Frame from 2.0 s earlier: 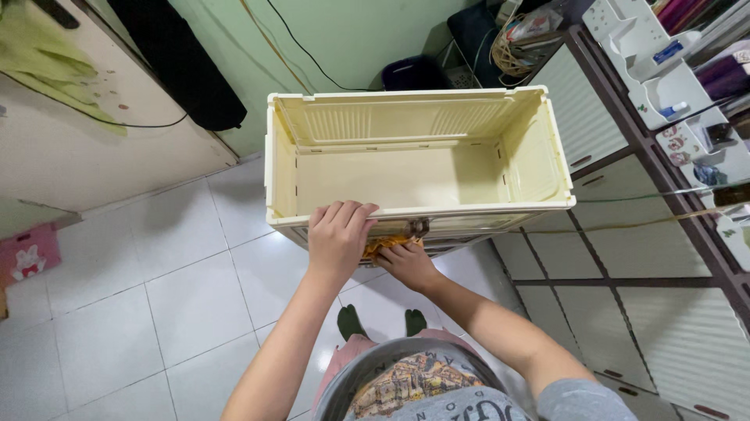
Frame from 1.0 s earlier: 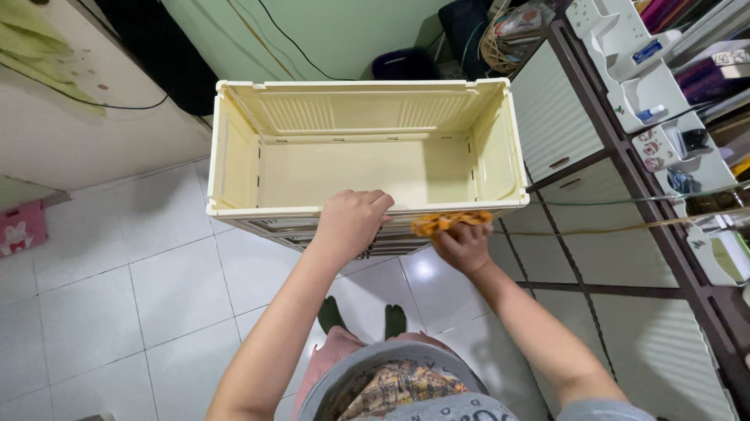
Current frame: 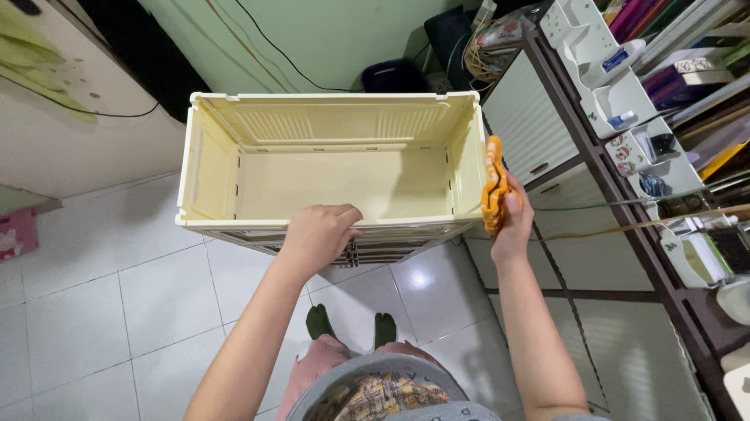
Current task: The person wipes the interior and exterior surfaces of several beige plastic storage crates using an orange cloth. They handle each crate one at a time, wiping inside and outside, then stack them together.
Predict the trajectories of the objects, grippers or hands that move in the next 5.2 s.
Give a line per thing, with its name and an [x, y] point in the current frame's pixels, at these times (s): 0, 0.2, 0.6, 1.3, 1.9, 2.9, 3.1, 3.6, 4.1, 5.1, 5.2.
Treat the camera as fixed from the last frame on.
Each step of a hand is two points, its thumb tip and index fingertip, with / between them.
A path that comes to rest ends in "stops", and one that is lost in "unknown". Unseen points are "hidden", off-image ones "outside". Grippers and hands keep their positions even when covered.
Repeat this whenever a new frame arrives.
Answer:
orange striped cloth: [495, 187] [498, 197] [446, 189] [225, 197] [242, 190] [232, 194] [253, 197] [316, 213] [362, 125] [357, 280] [360, 282]
stack of beige crates with clear doors: [335, 173] [335, 173] [335, 173] [303, 151] [342, 157] [271, 142] [282, 150] [316, 169] [295, 174] [267, 166] [267, 168]
left hand: [359, 231]/[354, 221] [358, 231]/[353, 220] [304, 211]/[295, 193] [170, 162]/[191, 147] [242, 177]/[251, 176] [175, 192]/[165, 164] [225, 221]/[217, 180] [277, 198]/[271, 199] [335, 141]/[332, 135] [409, 241]/[402, 203] [413, 253]/[403, 219]
right hand: [508, 197]/[504, 178] [498, 199]/[503, 186] [418, 213]/[429, 199] [212, 201]/[229, 186] [236, 181]/[255, 174] [215, 211]/[242, 169] [276, 224]/[288, 179] [461, 203]/[474, 184] [452, 232]/[457, 202] [419, 258]/[416, 237] [414, 243]/[417, 230]

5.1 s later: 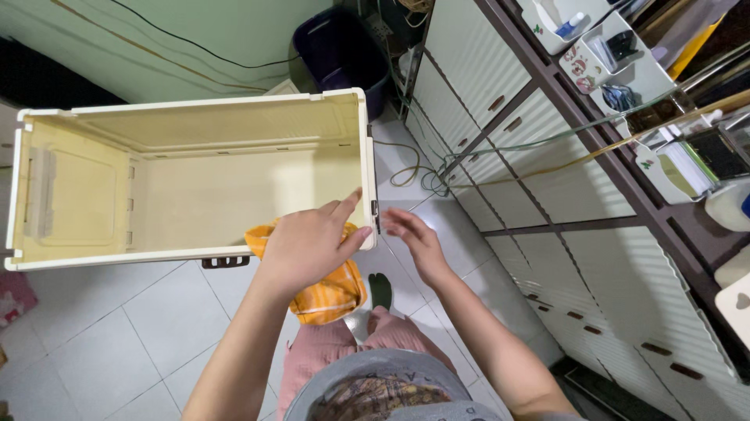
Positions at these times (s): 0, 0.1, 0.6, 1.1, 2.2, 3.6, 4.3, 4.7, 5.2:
orange striped cloth: [322, 287] [326, 288] [317, 288] [297, 272] [374, 283] hidden hidden hidden hidden
stack of beige crates with clear doors: [199, 185] [202, 186] [197, 195] [180, 194] [315, 173] [147, 145] stops
beige open-front crate with vented sides: [282, 89] [282, 89] [282, 89] [282, 89] [282, 89] [282, 89] [312, 146] [279, 171] [269, 242]
left hand: [367, 231]/[351, 189] [374, 244]/[357, 206] [364, 262]/[348, 244] [316, 273]/[303, 216] [333, 237]/[336, 237] [226, 213]/[226, 204] [241, 221]/[243, 214] [219, 225]/[215, 213] [178, 228]/[144, 212]
right hand: [396, 230]/[389, 209] [391, 213]/[392, 197] [376, 217]/[370, 199] [342, 253]/[342, 213] [449, 272]/[445, 247] [277, 202]/[289, 186] [284, 204]/[289, 196] [219, 198]/[224, 189] [189, 203]/[179, 193]

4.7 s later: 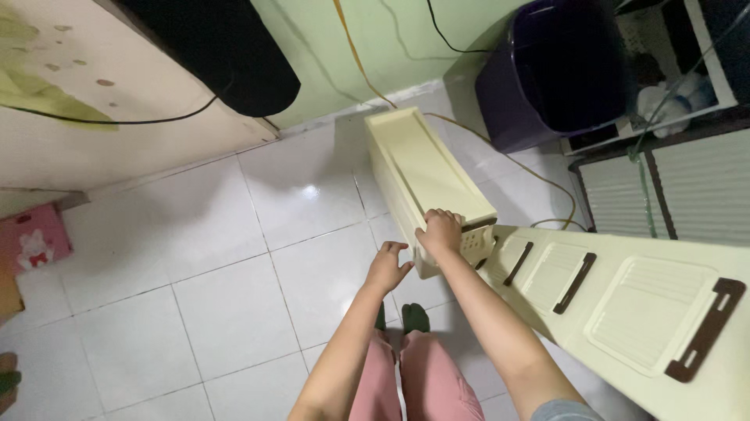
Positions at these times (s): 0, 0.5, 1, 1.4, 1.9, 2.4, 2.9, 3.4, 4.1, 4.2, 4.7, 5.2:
beige open-front crate with vented sides: [427, 187] [411, 294] [458, 330] [455, 387] outside outside outside outside hidden hidden hidden hidden
left hand: [412, 264]/[405, 244] [418, 282]/[376, 242] [420, 316]/[388, 262] [377, 346]/[312, 285] [410, 387]/[332, 349] outside/[303, 370] outside outside outside outside outside outside
right hand: [418, 229]/[425, 220] [422, 244]/[411, 226] [498, 252]/[507, 226] [488, 314]/[486, 268] outside/[395, 372] outside/[408, 420] outside outside outside outside outside outside

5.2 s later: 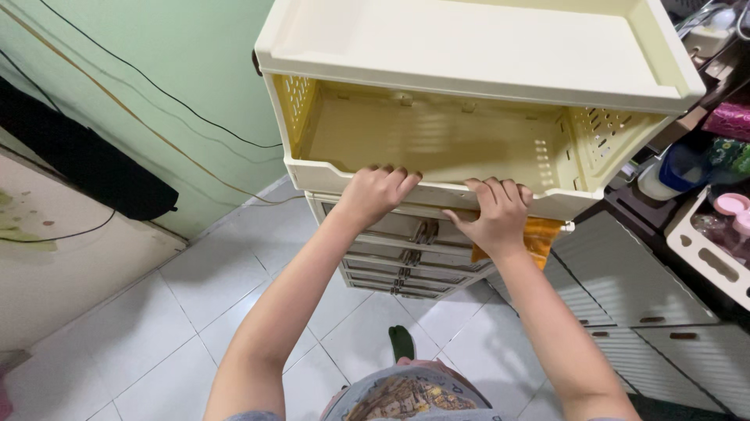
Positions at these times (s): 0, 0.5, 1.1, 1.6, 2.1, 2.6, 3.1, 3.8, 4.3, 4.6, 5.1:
orange striped cloth: [536, 240] [509, 233] [539, 257] [574, 299] [522, 278] [524, 278] [510, 293] [476, 294] [498, 310] [581, 238] [631, 182]
stack of beige crates with clear doors: [420, 246] [420, 246] [420, 246] [420, 246] [420, 246] [404, 243] [396, 238] [391, 241] [389, 248] stops
beige open-front crate with vented sides: [457, 105] [453, 110] [442, 109] [450, 113] [445, 114] [454, 124] [460, 118] [465, 131] [454, 107] stops
left hand: [400, 184]/[414, 173] [408, 208]/[418, 180] [399, 204]/[408, 179] [401, 203]/[409, 182] [398, 204]/[406, 181] [303, 165]/[289, 155] [301, 135]/[292, 122] [294, 129]/[298, 125] [270, 103]/[282, 70] outside outside
right hand: [454, 208]/[469, 185] [512, 229]/[557, 219] [608, 265]/[601, 265] [718, 297]/[691, 297] [558, 209]/[573, 205] [584, 203]/[574, 200] [576, 220]/[559, 223] [555, 245]/[536, 264] [559, 254]/[579, 237] [736, 152]/[725, 140] [663, 80]/[681, 51]

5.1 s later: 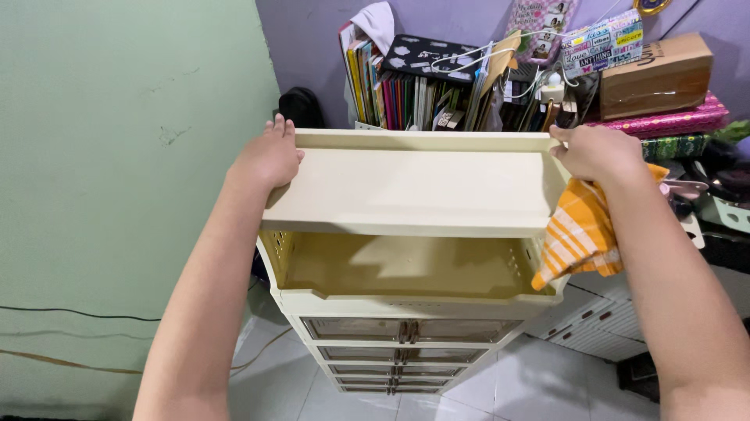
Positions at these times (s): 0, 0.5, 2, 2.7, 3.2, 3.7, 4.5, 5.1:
orange striped cloth: [584, 230] [587, 240] [442, 305] [375, 291] [358, 282] [353, 287] [423, 272] [442, 283]
left hand: [297, 150]/[286, 118] [300, 152]/[286, 118] [252, 229]/[289, 216] [296, 254]/[286, 252] [287, 281]/[289, 260] [301, 294]/[289, 260] [469, 307]/[472, 295] [551, 312]/[536, 295]
right hand: [554, 149]/[552, 127] [553, 158]/[561, 127] [414, 279]/[405, 281] [286, 291]/[299, 268] [282, 303]/[292, 293] [294, 301]/[301, 273] [527, 283]/[536, 275] [556, 281]/[542, 268]

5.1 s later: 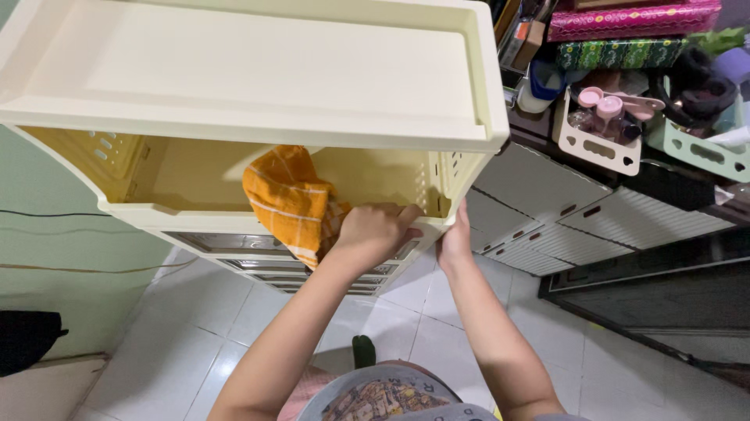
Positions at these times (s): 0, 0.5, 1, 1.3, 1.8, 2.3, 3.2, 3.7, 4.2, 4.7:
orange striped cloth: [293, 201] [293, 201] [293, 201] [261, 197] [201, 164] [349, 165] [285, 176] [299, 183] [236, 208] [225, 211]
left hand: [420, 235]/[410, 216] [417, 234]/[406, 218] [400, 230]/[400, 207] [213, 192]/[214, 183] [148, 207]/[136, 189] [193, 220]/[185, 202] [209, 219]/[208, 203] [122, 201]/[80, 176] [105, 190]/[95, 169] [104, 191]/[93, 169]
right hand: [455, 200]/[447, 186] [461, 202]/[436, 188] [426, 229]/[463, 196] [268, 243]/[270, 208] [194, 187]/[179, 171] [317, 159]/[335, 119] [270, 195]/[274, 185] [273, 175]/[288, 153] [208, 240]/[230, 200] [197, 237]/[230, 208]

